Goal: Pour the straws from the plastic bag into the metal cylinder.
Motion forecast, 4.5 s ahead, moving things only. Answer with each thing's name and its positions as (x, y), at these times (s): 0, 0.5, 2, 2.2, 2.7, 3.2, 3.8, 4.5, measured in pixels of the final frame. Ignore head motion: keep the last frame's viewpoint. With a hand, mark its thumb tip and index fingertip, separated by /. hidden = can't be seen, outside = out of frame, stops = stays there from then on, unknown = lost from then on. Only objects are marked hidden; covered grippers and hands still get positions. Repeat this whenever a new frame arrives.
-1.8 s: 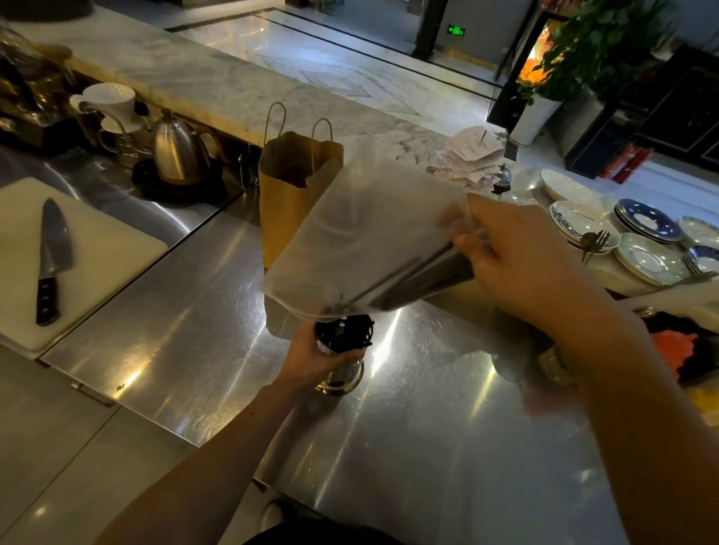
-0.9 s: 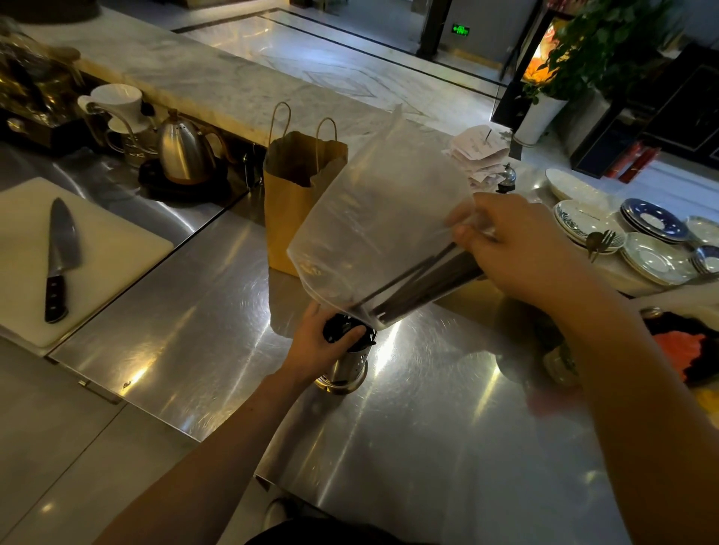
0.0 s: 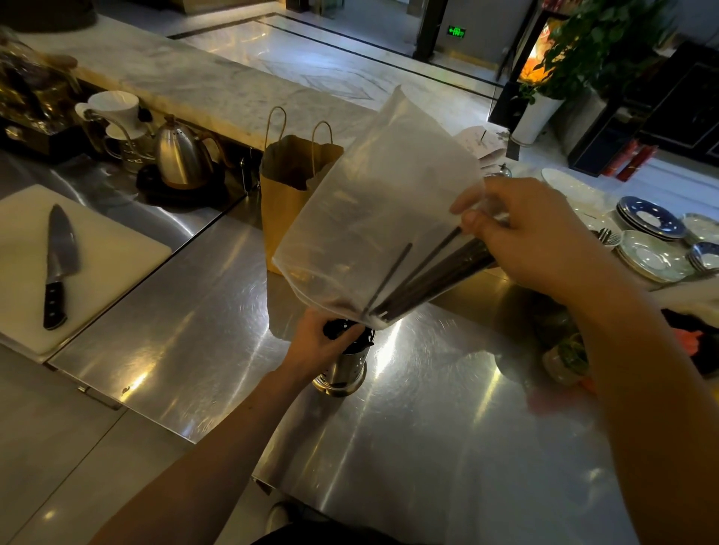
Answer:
clear plastic bag: (384, 211) (391, 191) (363, 223) (359, 221) (363, 219) (367, 224) (366, 218) (373, 223)
large bunch of black straws: (434, 279) (437, 266) (408, 278) (410, 277) (403, 278) (410, 281) (395, 279) (394, 282)
left hand: (362, 321)/(363, 312) (354, 308)/(353, 302) (357, 331)/(347, 308) (357, 331)/(349, 306) (362, 323)/(358, 315) (355, 322)/(360, 327) (348, 320)/(352, 318) (353, 323)/(347, 297)
right hand: (464, 209)/(448, 206) (474, 194)/(457, 193) (428, 198)/(423, 202) (425, 194)/(422, 200) (406, 212)/(409, 195) (433, 198)/(420, 190) (419, 261)/(420, 242) (426, 265)/(423, 269)

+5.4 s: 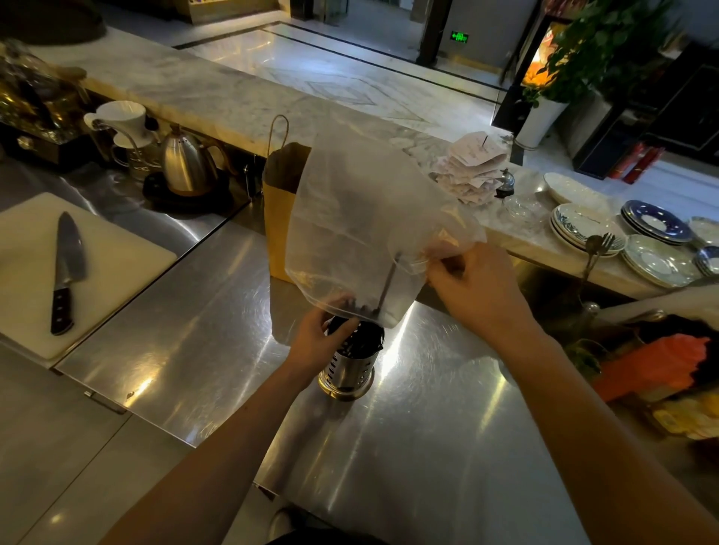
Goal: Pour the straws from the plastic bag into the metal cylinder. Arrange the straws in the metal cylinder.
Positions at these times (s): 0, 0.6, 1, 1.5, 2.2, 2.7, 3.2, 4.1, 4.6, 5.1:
clear plastic bag: (368, 222) (376, 221) (395, 212) (427, 228) (494, 295) (464, 372) stops
left hand: (356, 322)/(352, 300) (358, 325)/(349, 300) (360, 327)/(354, 305) (359, 320)/(361, 310) (374, 368)/(351, 308) (359, 363)/(338, 319) (382, 382)/(362, 350) (352, 372)/(354, 351) (352, 351)/(358, 341) (353, 323)/(360, 319)
right hand: (430, 260)/(433, 278) (411, 269)/(414, 272) (428, 267)/(428, 269) (438, 291)/(435, 292) (501, 345)/(505, 338) (466, 404)/(466, 396) (449, 420)/(454, 438) (360, 382)/(370, 346) (376, 357)/(377, 345) (385, 342)/(395, 320)

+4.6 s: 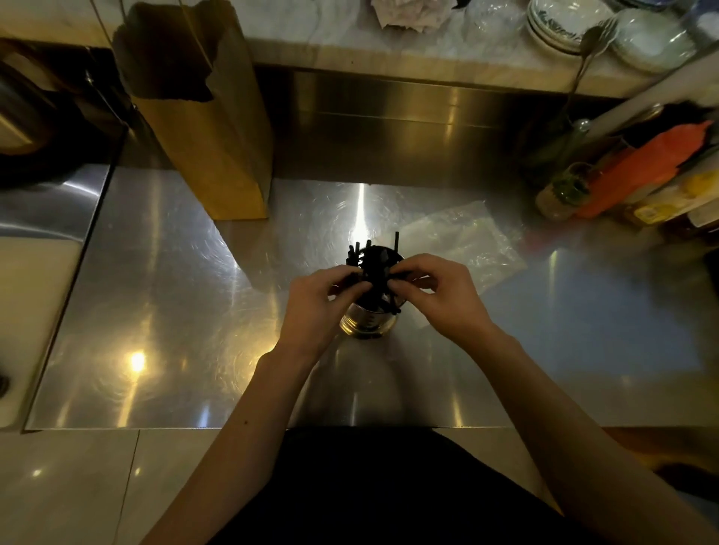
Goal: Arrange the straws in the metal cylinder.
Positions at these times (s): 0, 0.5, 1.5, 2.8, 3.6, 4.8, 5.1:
large bunch of black straws: (375, 275) (392, 276) stops
small bunch of black straws: hidden (349, 253) (417, 176) (433, 188) (437, 194) (433, 206) (434, 209)
left hand: (364, 285)/(366, 271) (359, 258)/(365, 250) (403, 100)/(399, 43) (412, 112)/(390, 88) (410, 109)/(396, 75) (412, 120)/(409, 76) (403, 126)/(404, 95)
right hand: (394, 281)/(390, 268) (404, 266)/(405, 235) (415, 178)/(384, 191) (426, 189)/(398, 200) (430, 195)/(401, 206) (429, 200)/(395, 212) (430, 202)/(398, 218)

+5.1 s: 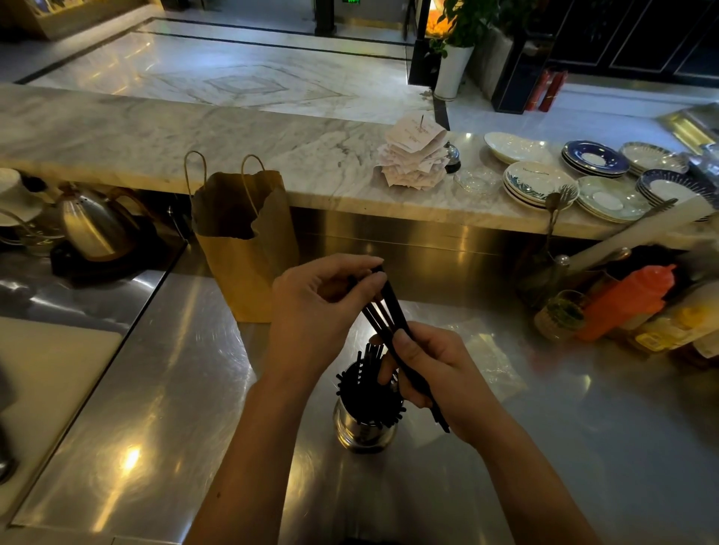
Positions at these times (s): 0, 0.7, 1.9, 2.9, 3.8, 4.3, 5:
small bunch of black straws: (401, 339) (393, 322) (419, 299) (422, 342) (379, 335) (360, 365) hidden
left hand: (376, 278)/(378, 258) (329, 270)/(337, 260) (370, 329)/(370, 314) (252, 225)/(245, 208) (392, 341)/(393, 299) (364, 371)/(374, 355) (358, 348)/(354, 329)
right hand: (398, 333)/(374, 343) (421, 358)/(412, 361) (407, 270)/(392, 312) (401, 302)/(408, 340) (365, 333)/(350, 335) (354, 378)/(344, 356) (389, 360)/(387, 354)

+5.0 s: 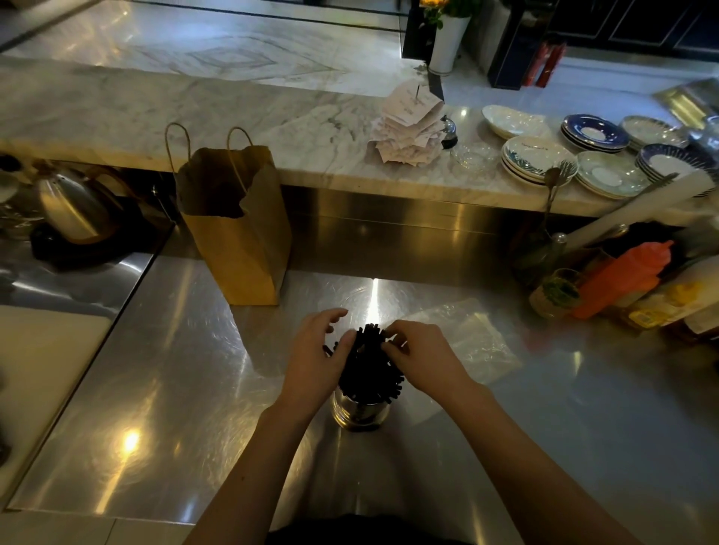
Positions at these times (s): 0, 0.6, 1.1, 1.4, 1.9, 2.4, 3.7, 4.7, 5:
small bunch of black straws: hidden (394, 338) (393, 289) (374, 309) (378, 313) (371, 315) (319, 300) (388, 303) (385, 322)
left hand: (354, 329)/(349, 310) (377, 325)/(361, 291) (413, 286)/(425, 293) (402, 290)/(419, 305) (399, 290)/(424, 297) (400, 290)/(426, 301) (333, 261)/(359, 259) (402, 300)/(421, 301) (402, 328)/(415, 330)
right hand: (385, 340)/(383, 335) (404, 317)/(399, 312) (424, 248)/(418, 227) (420, 265)/(421, 235) (423, 268)/(429, 238) (434, 262)/(440, 240) (508, 241)/(507, 232) (394, 289)/(388, 271) (388, 309)/(382, 299)

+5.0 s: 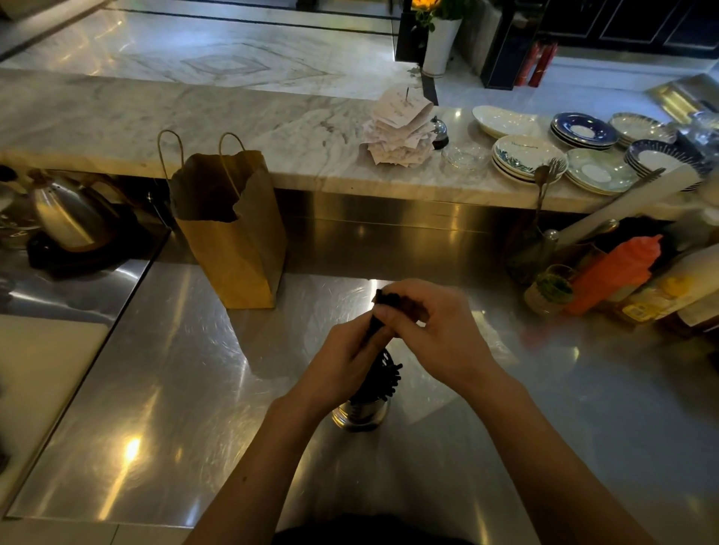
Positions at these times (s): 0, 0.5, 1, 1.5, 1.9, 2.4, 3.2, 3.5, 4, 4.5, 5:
small bunch of black straws: (376, 320) (362, 348) hidden hidden hidden hidden hidden hidden hidden hidden hidden
small bunch of black straws: hidden hidden hidden hidden hidden (369, 296) (367, 311) (367, 319) (366, 319) (366, 321) (335, 308)
left hand: (394, 326)/(407, 327) (379, 358)/(372, 327) (364, 362)/(353, 332) (345, 359)/(349, 340) (348, 354)/(350, 341) (378, 306)/(381, 283) (384, 304)/(412, 322) (385, 308)/(412, 329) (382, 309)/(411, 326) (385, 313)/(411, 330) (349, 292)/(374, 298)
right hand: (379, 307)/(373, 298) (369, 347)/(361, 343) (371, 366)/(361, 359) (386, 338)/(379, 315) (369, 327)/(369, 327) (401, 251)/(389, 248) (398, 255)/(394, 225) (401, 256)/(398, 236) (403, 255)/(399, 238) (411, 258)/(408, 245) (512, 230)/(513, 217)

